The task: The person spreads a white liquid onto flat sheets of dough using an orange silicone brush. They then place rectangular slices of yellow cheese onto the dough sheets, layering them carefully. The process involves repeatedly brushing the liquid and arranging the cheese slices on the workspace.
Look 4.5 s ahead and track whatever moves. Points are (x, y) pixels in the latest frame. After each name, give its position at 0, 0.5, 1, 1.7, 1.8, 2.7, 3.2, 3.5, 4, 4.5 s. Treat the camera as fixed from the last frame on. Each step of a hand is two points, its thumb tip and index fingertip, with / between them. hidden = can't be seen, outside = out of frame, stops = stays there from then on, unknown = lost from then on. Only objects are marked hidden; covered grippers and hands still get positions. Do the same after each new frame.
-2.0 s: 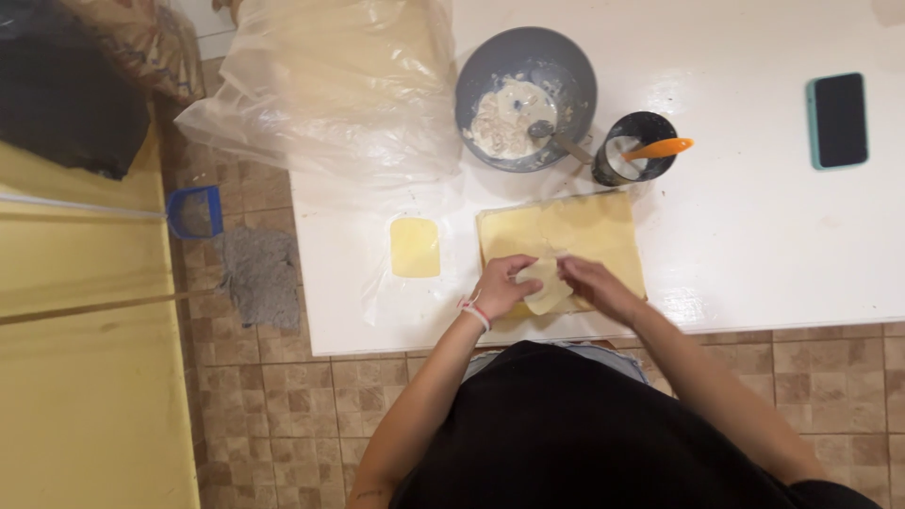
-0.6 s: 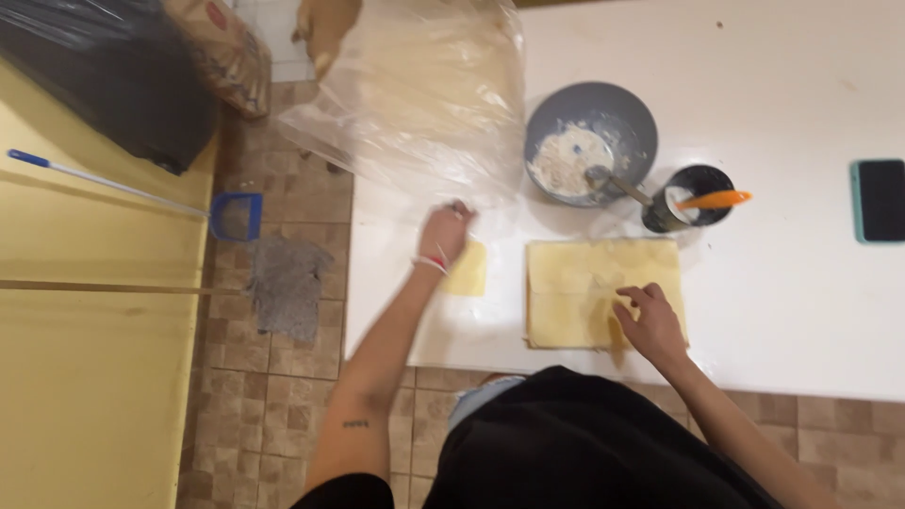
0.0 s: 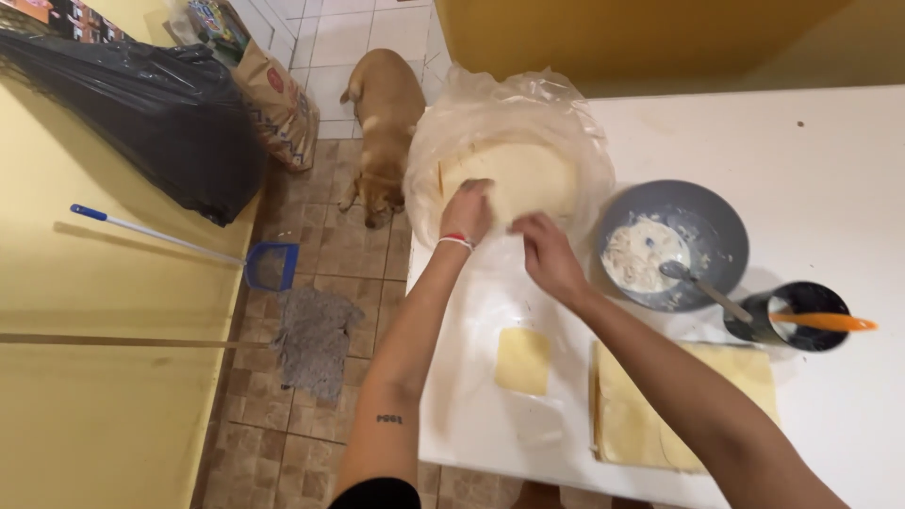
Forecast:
orange silicone brush: (819, 321) (819, 321) (819, 321) (819, 321) (819, 321) (826, 311) (835, 303) (841, 294) outside (876, 472)
pale rectangular dough sheet: (512, 181) (508, 177) (505, 200) (767, 473) (858, 488) outside outside stops
large clear plastic bag of dough sheets: (509, 163) (501, 167) (509, 166) (510, 201) stops
left hand: (488, 199)/(489, 182) (467, 191)/(459, 178) (463, 203)/(450, 198) (701, 472)/(692, 435) (773, 482)/(771, 447) (898, 476)/(872, 425) outside/(799, 491) outside/(845, 503) outside outside
right hand: (526, 241)/(510, 231) (543, 216)/(534, 206) (552, 244)/(545, 215) outside/(862, 470) outside (882, 334)/(885, 315) (892, 326)/(879, 323) outside outside outside

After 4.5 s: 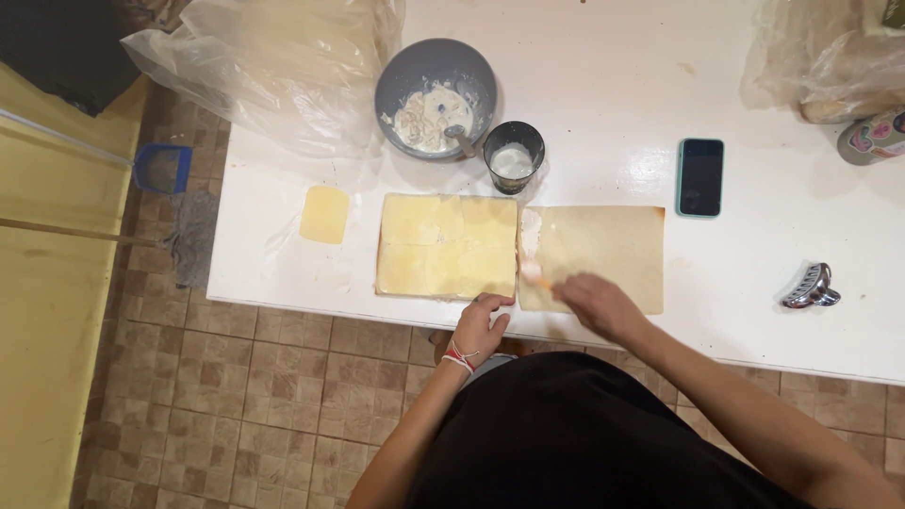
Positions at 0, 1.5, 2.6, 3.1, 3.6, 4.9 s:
orange silicone brush: (552, 284) (519, 146) (560, 258) (582, 216) (580, 307) (518, 154)
left hand: (507, 316)/(514, 301) (463, 342)/(468, 328) (487, 320)/(493, 304) (491, 327)/(497, 312) (494, 323)/(502, 308) (473, 332)/(478, 317)
right hand: (564, 292)/(552, 286) (516, 136)/(513, 149) (579, 265)/(574, 261) (601, 215)/(601, 212) (606, 307)/(601, 302) (517, 141)/(519, 143)

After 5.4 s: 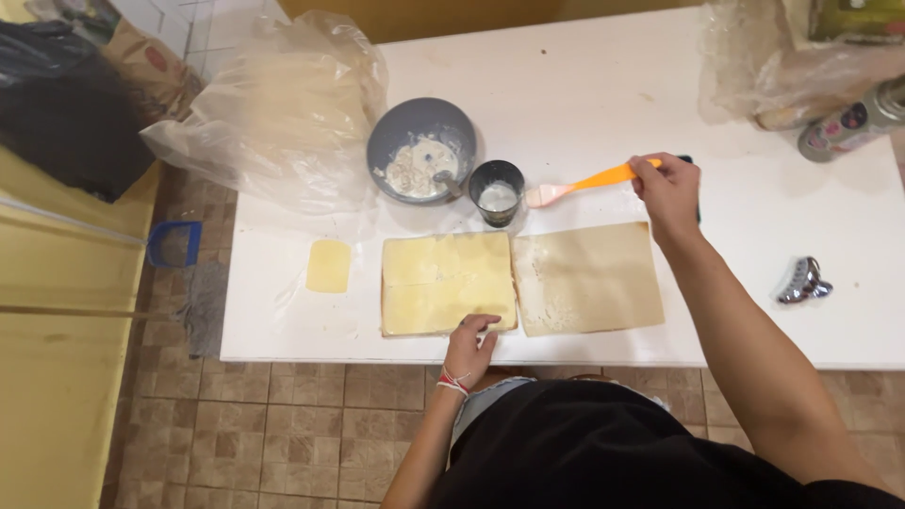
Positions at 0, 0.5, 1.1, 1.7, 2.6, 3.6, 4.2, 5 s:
orange silicone brush: (594, 181) (573, 305) (576, 318) (501, 189) (616, 239) (666, 227) (573, 267) (558, 174)
left hand: (494, 334)/(500, 319) (508, 339)/(515, 325) (501, 345)/(507, 331) (479, 360)/(483, 346) (490, 349)/(495, 334) (489, 360)/(495, 344) (490, 356)/(495, 341) (487, 350)/(492, 335)
right hand: (632, 163)/(628, 168) (585, 303)/(580, 300) (595, 326)/(587, 325) (499, 182)/(502, 188) (647, 225)/(645, 225) (685, 227)/(681, 231) (593, 276)/(592, 273) (591, 157)/(589, 160)

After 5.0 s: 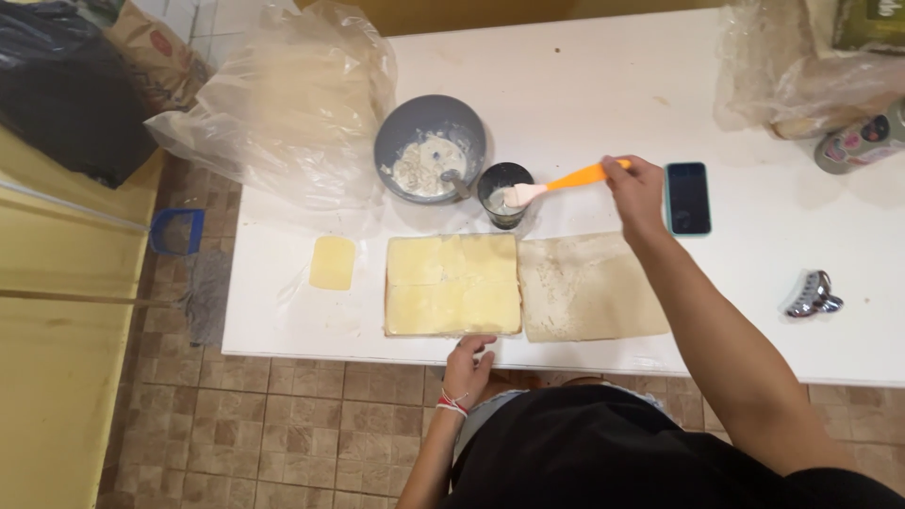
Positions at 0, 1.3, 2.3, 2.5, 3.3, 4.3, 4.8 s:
orange silicone brush: (570, 180) (636, 265) (511, 192) (529, 177) (680, 249) (645, 334) (659, 240)
left hand: (492, 355)/(496, 340) (500, 360)/(506, 346) (482, 373)/(488, 361) (488, 370)/(492, 356) (515, 359)/(522, 345) (513, 360)/(519, 347) (504, 352)/(510, 338)
right hand: (605, 163)/(602, 167) (649, 280)/(644, 278) (509, 186)/(513, 198) (540, 158)/(539, 161) (699, 261)/(694, 254) (683, 332)/(679, 331) (702, 242)/(701, 243)

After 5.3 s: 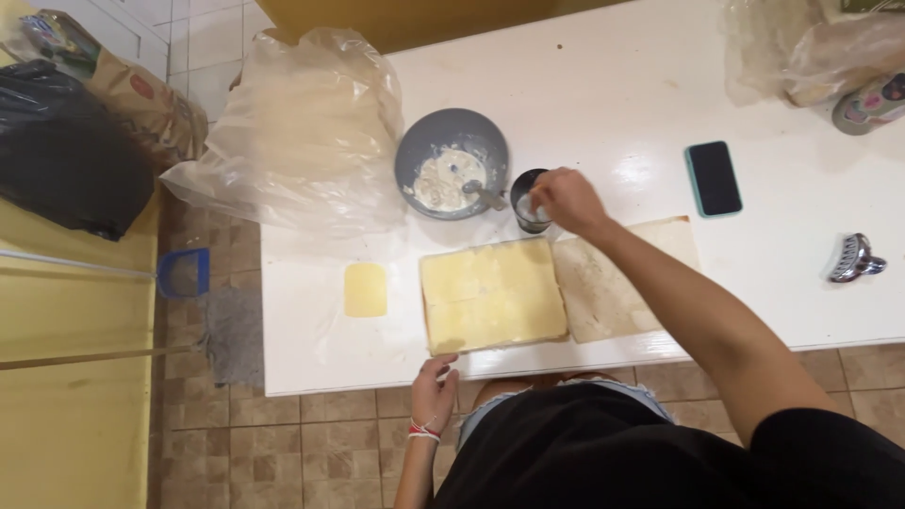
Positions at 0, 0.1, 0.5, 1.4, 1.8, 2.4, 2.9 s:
orange silicone brush: (537, 199) (556, 187) (634, 210) (746, 309) (704, 291) (699, 291) (634, 350)
left hand: (456, 373)/(458, 358) (441, 359)/(444, 346) (464, 335)/(471, 320) (487, 347)/(495, 334) (482, 350)/(490, 338) (483, 350)/(492, 337) (490, 348)/(498, 337)
right hand: (534, 192)/(539, 198) (563, 174)/(564, 174) (677, 202)/(671, 205) (779, 312)/(779, 308) (738, 294)/(734, 293) (687, 310)/(677, 307) (656, 362)/(654, 363)

